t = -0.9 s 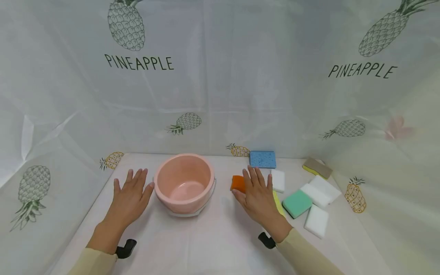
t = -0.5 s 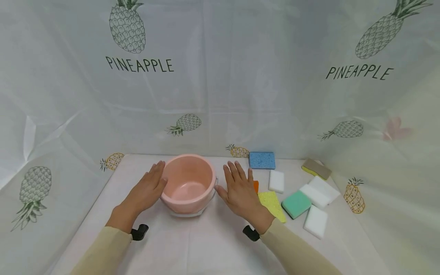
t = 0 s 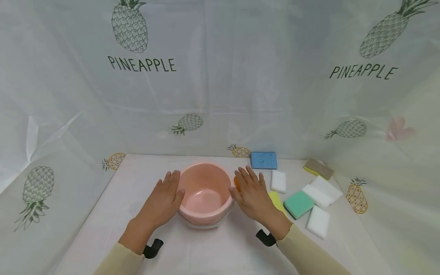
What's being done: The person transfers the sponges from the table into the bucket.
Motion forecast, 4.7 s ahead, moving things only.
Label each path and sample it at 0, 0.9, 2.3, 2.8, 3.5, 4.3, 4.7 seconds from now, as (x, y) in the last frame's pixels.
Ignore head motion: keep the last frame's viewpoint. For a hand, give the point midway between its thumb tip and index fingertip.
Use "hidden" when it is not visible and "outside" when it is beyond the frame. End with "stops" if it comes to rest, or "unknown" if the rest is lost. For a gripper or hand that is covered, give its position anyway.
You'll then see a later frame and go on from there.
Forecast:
pink plastic bucket: (205, 196) (214, 201) stops
yellow sponge: (276, 202) (276, 202) (276, 202) (271, 206) (273, 204) (276, 194) (276, 189)
left hand: (179, 183) (189, 189) (189, 189) unknown
right hand: (234, 181) (239, 189) (272, 194) (279, 218) (280, 222) (286, 210) (291, 199)

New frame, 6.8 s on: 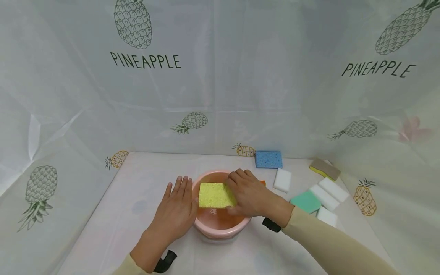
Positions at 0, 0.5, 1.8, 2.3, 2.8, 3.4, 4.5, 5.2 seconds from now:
yellow sponge: (217, 195) (216, 197) (219, 214) stops
right hand: (226, 199) (225, 200) (242, 176) (279, 157) (279, 161) (277, 160) (275, 162) (273, 165)

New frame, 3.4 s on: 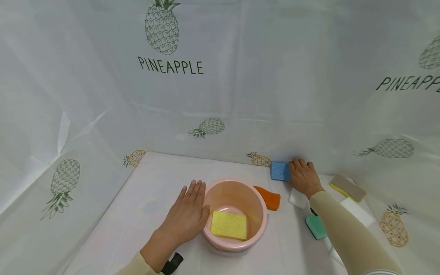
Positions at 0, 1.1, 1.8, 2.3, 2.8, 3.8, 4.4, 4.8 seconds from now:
right hand: (295, 173) (292, 175) (290, 178) (289, 185) (295, 186) (300, 179) (299, 178) (297, 175)

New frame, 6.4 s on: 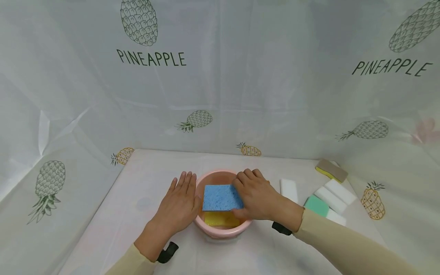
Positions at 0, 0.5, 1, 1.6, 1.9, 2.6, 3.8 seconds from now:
blue sponge: (223, 197) (220, 199) (222, 211) stops
right hand: (235, 201) (230, 202) (231, 202) (252, 174) (269, 165) (270, 182) (264, 190)

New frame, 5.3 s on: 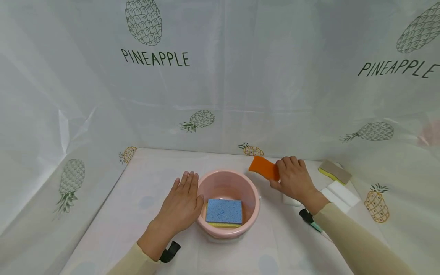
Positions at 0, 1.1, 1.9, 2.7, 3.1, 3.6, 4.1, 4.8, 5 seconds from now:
orange wavy sponge: (265, 169) (229, 181) (228, 194) (228, 208) stops
right hand: (279, 175) (242, 187) (239, 197) (241, 194) (257, 182) (289, 173) (324, 169) (356, 177) (359, 179)

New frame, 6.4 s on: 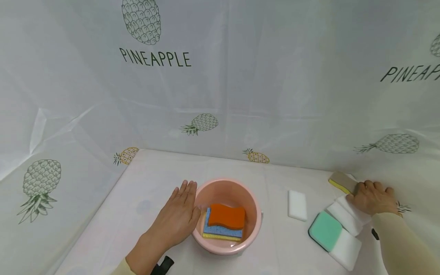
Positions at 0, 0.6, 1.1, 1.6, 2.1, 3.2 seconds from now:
brown and yellow sponge: (344, 183) (342, 182) (338, 180) (333, 181) (316, 181) (295, 177)
right hand: (363, 194) (363, 192) (361, 190) (352, 189) (334, 186) (312, 181)

